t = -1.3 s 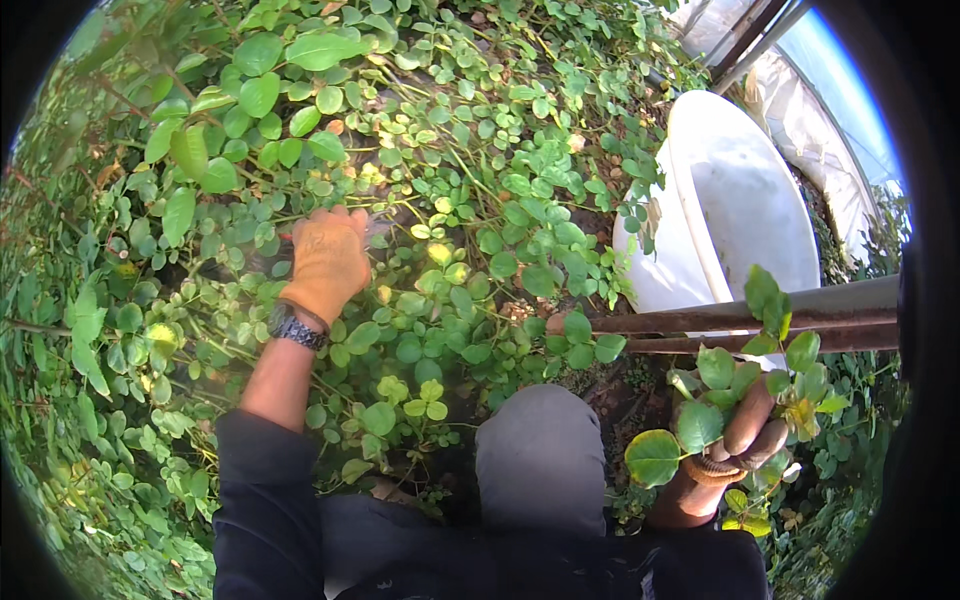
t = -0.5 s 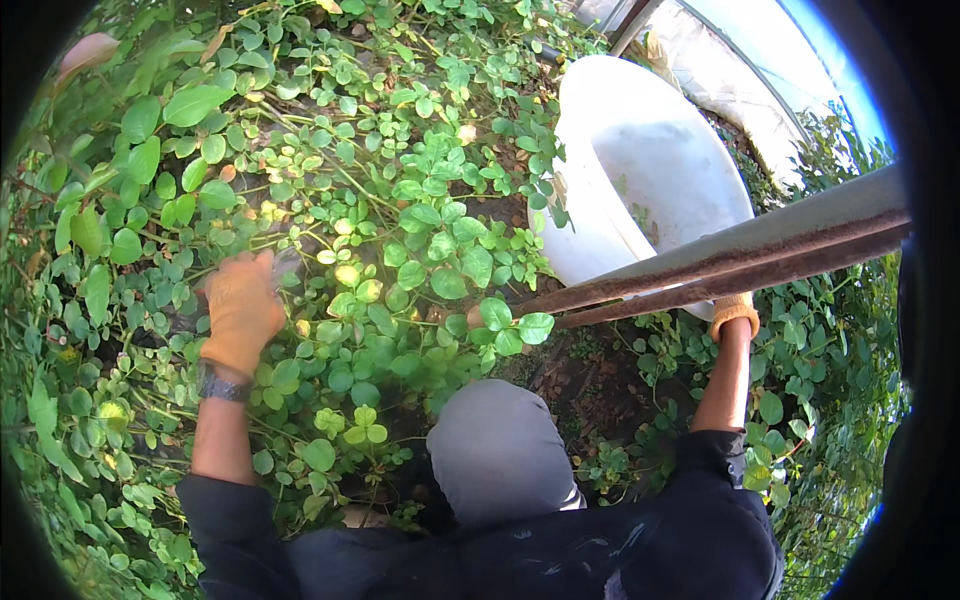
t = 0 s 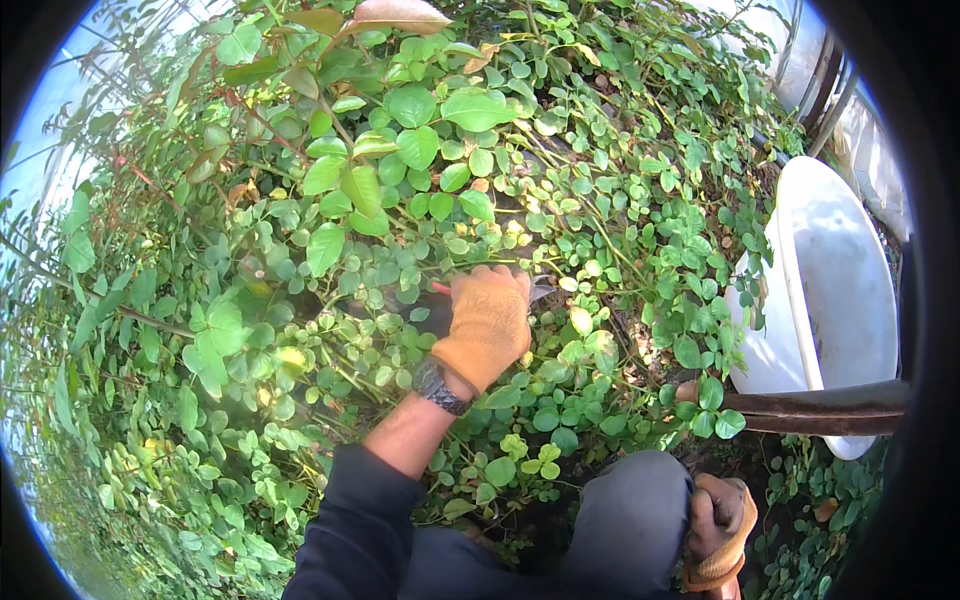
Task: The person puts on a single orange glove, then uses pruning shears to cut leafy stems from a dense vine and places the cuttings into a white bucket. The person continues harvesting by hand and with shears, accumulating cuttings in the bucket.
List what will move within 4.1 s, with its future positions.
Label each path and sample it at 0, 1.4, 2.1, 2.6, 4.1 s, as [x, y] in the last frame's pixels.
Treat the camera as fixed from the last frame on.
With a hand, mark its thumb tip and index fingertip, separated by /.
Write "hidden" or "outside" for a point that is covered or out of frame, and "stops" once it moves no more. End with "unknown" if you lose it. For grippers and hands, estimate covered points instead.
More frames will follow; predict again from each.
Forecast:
red-handled pruning shears: [522, 291] [531, 307] [532, 311] [531, 305] hidden
left hand: [514, 311]/[511, 294] [520, 322]/[522, 317] [521, 324]/[523, 316] [523, 324]/[526, 318] [540, 316]/[537, 310]
right hand: [718, 479]/[717, 463] [698, 191]/[685, 187] [610, 60]/[617, 62] [664, 111]/[650, 104] [764, 126]/[767, 126]

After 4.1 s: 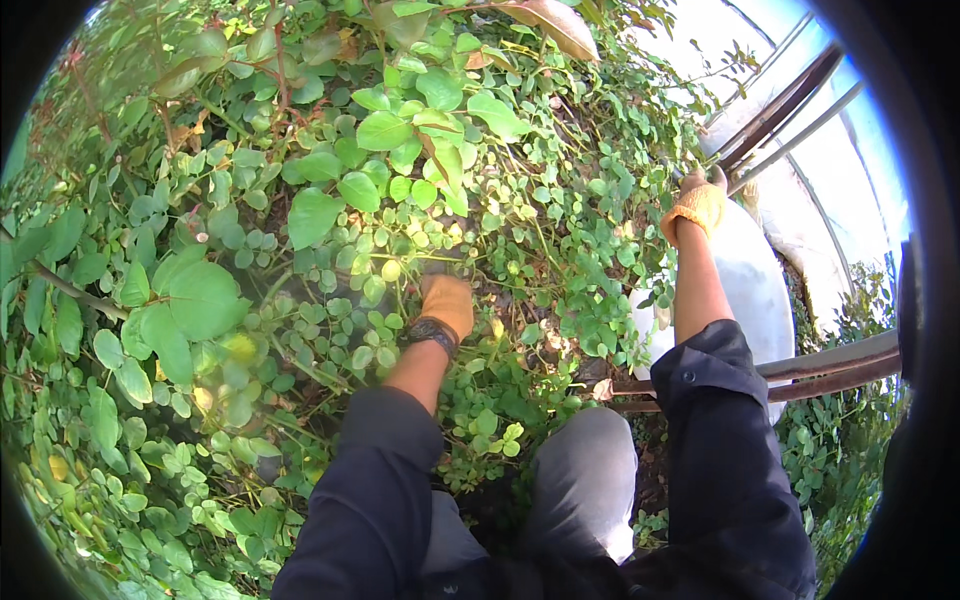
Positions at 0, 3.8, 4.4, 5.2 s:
red-handled pruning shears: hidden [515, 212] [368, 107] [281, 170]
right hand: [695, 169]/[696, 169] [595, 137]/[525, 65] [350, 198]/[336, 145] [350, 267]/[260, 216]

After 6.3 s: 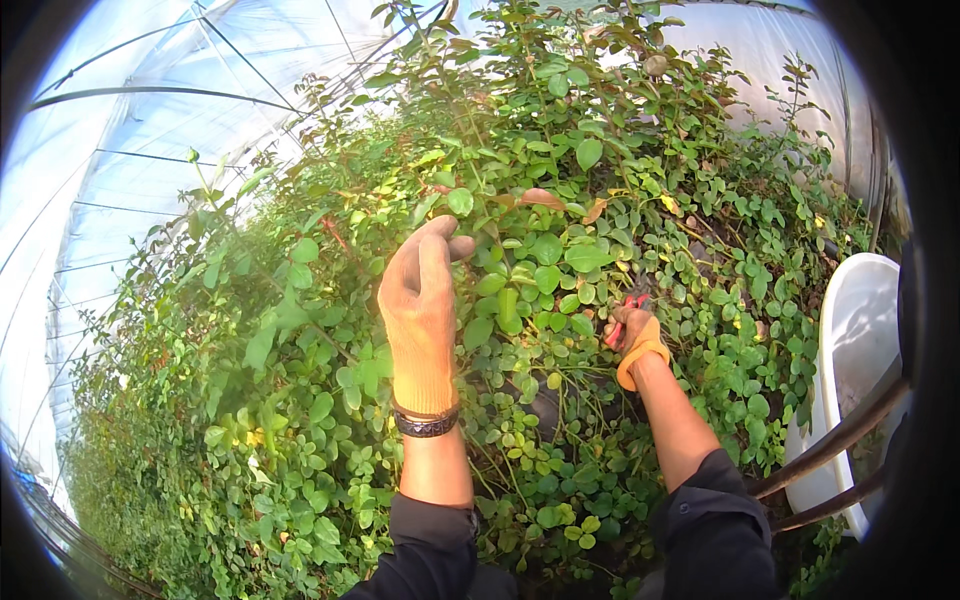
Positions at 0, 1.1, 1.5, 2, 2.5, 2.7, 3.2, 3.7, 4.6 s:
red-handled pruning shears: [630, 310] [682, 244] [693, 279] [673, 345] [724, 326] [743, 325] [781, 389] [739, 394] [747, 224]
left hand: [430, 233]/[445, 224] [522, 235]/[530, 225] [562, 491]/[579, 464] outside outside outside [585, 388]/[616, 368] [804, 151]/[809, 152] [736, 125]/[749, 126]
right hand: [616, 305]/[614, 305] [669, 237]/[663, 239] [693, 267]/[683, 267] [663, 345]/[659, 344] [711, 321]/[704, 334] [736, 310]/[732, 321] [769, 380]/[759, 395] [722, 388]/[713, 404] [742, 215]/[733, 230]

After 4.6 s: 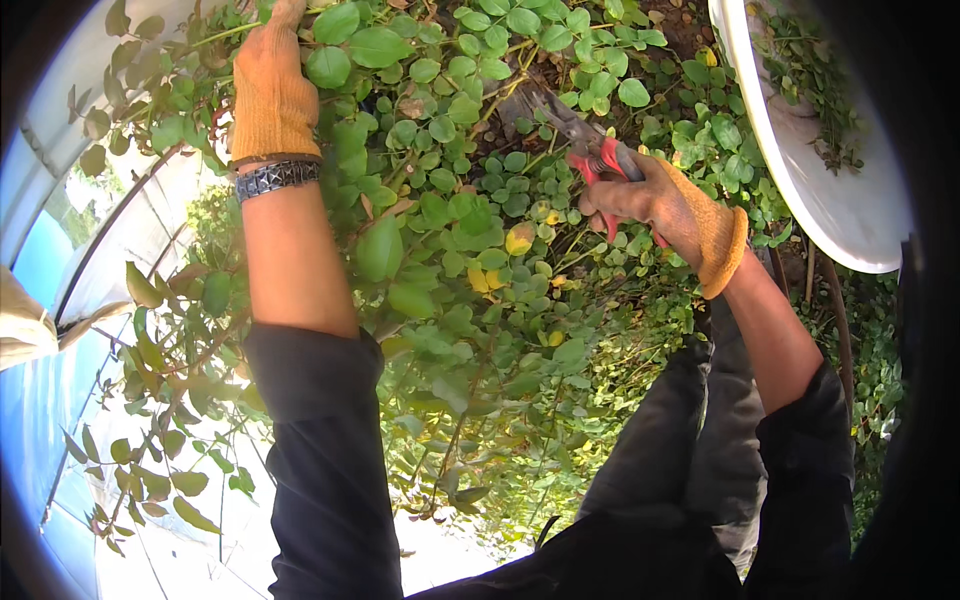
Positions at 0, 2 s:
red-handled pruning shears: [593, 153] [679, 154]
leafy rose stem: [225, 42] outside
left hand: [306, 27]/outside [663, 80]/[665, 65]
right hand: [598, 192]/[601, 199] [692, 197]/[664, 172]

